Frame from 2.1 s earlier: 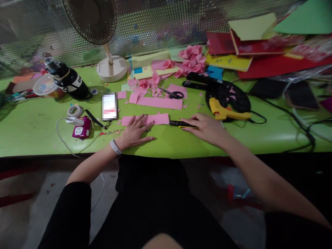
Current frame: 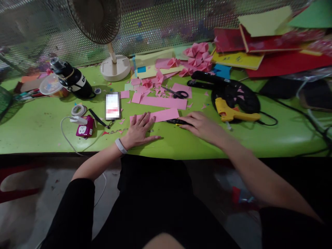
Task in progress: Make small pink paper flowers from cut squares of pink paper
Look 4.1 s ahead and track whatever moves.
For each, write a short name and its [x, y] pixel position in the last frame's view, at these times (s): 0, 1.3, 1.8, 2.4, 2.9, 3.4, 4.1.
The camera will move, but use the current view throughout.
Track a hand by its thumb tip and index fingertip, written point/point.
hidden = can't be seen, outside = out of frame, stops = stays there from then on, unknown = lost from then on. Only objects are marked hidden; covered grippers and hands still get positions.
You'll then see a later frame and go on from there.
yellow and black utility knife: [179, 122] [174, 123] [172, 124] [171, 126] [166, 126] [162, 127] [161, 127]
left hand: [159, 139]/[157, 116] [144, 118]/[143, 116] [142, 119]/[141, 119] stops
right hand: [183, 126]/[176, 120] [176, 127]/[171, 121] [175, 127]/[169, 122] [173, 129]/[167, 123] [168, 130]/[162, 124] [164, 130]/[159, 125] [163, 131]/[158, 125]

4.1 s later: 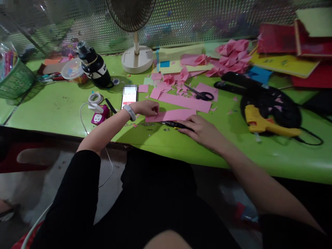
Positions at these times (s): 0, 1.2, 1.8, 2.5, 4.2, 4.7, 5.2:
yellow and black utility knife: [178, 126] [174, 126] [170, 126] [168, 126] hidden [216, 89] [219, 97]
folded pink paper strip: [171, 116] [170, 117] [170, 115] [171, 117] [180, 99] [184, 102] [184, 102]
left hand: [156, 116]/[157, 115] [152, 116]/[152, 116] [151, 116]/[151, 116] [151, 116]/[151, 116] [154, 92]/[155, 86] [150, 95]/[150, 92] [151, 96]/[153, 94]
right hand: [180, 130]/[175, 123] [176, 130]/[171, 123] [171, 129]/[166, 123] [168, 131]/[163, 126] [192, 94]/[191, 98] [214, 98]/[215, 91] [221, 92]/[224, 85]

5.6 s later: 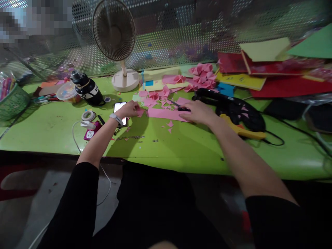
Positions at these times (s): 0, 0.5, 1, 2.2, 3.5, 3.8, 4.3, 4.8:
folded pink paper strip: [169, 114] [170, 115] [167, 115] [165, 115] [155, 117] [153, 117] [162, 120] [163, 124]
left hand: [139, 115]/[139, 110] [145, 113]/[145, 105] [157, 123]/[160, 118] [157, 125]/[160, 124] [155, 117]/[153, 115] [152, 114]/[152, 112] [160, 122]/[162, 122] [163, 124]/[164, 127]
right hand: [181, 115]/[180, 110] [179, 116]/[180, 112] [178, 111]/[178, 114] [169, 127]/[175, 121] [164, 129]/[157, 129] [160, 133]/[158, 133] [162, 121]/[168, 123] [165, 120]/[162, 108]

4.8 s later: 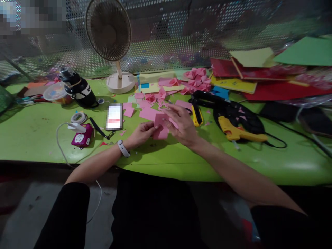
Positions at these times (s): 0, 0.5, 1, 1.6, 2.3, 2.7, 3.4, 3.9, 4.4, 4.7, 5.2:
folded pink paper strip: [161, 127] [161, 128] [161, 128] [161, 128] [165, 127] [160, 119] [159, 114] [156, 112] [159, 110] [157, 127] [154, 121]
left hand: [162, 126]/[162, 130] [162, 127]/[162, 131] [162, 126]/[163, 130] [163, 126]/[160, 133] [168, 139]/[166, 139] [165, 132]/[163, 131] [161, 128]/[160, 131] [160, 126]/[158, 129] [157, 127]/[155, 129] [151, 117]/[153, 116] [152, 121]/[148, 123]
right hand: [164, 121]/[160, 109] [164, 121]/[158, 115] [164, 120]/[162, 120] [164, 121]/[164, 123] [167, 118]/[167, 121] [158, 125]/[168, 127] [156, 130]/[162, 133] [160, 127]/[166, 130] [165, 123]/[169, 127] [168, 137]/[174, 138] [178, 118]/[182, 118]

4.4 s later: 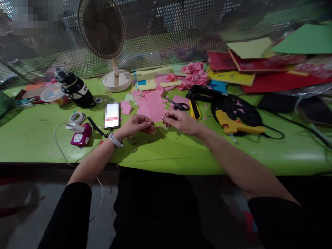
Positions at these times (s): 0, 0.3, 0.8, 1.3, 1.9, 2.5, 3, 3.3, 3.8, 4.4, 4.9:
black-handled scissors: [177, 105] [177, 105] [175, 106] [172, 111] [166, 119] [165, 117] [167, 115] stops
folded pink paper strip: [155, 107] [154, 124] [151, 118] [146, 110] [138, 103] [144, 104] [147, 105] [148, 105] [148, 105] stops
left hand: [154, 124]/[151, 126] [147, 114]/[149, 113] [148, 118]/[145, 120] [142, 109]/[140, 113] [134, 105]/[133, 108] [139, 108]/[137, 110] [144, 111]/[139, 111] [144, 112]/[139, 112] [145, 113]/[141, 113] [144, 113]/[141, 113] [146, 115]/[142, 114]
right hand: [161, 120]/[166, 123] [164, 133]/[170, 134] [175, 114]/[178, 114] unknown

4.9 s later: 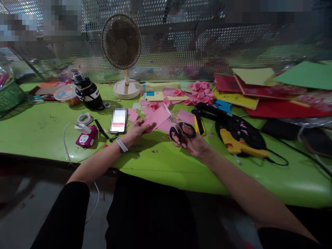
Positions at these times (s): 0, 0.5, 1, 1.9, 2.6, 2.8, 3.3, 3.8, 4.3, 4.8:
black-handled scissors: [177, 127] [184, 120] [187, 117] [186, 119] stops
folded pink paper strip: [158, 117] [159, 119] [160, 133] [159, 131] stops
left hand: [154, 124]/[150, 123] [154, 125]/[151, 124] [159, 136]/[154, 137] [155, 121]/[151, 124] [160, 128]/[160, 131] [162, 133]/[159, 134] [162, 133]/[160, 135] stops
right hand: [182, 126]/[175, 133] [184, 122]/[183, 127] [186, 121]/[191, 123] [168, 140]/[167, 140] [163, 131]/[165, 133] [163, 131]/[165, 134] [163, 132]/[165, 134] [163, 130]/[166, 133] [163, 130]/[168, 133] [163, 130]/[168, 130]

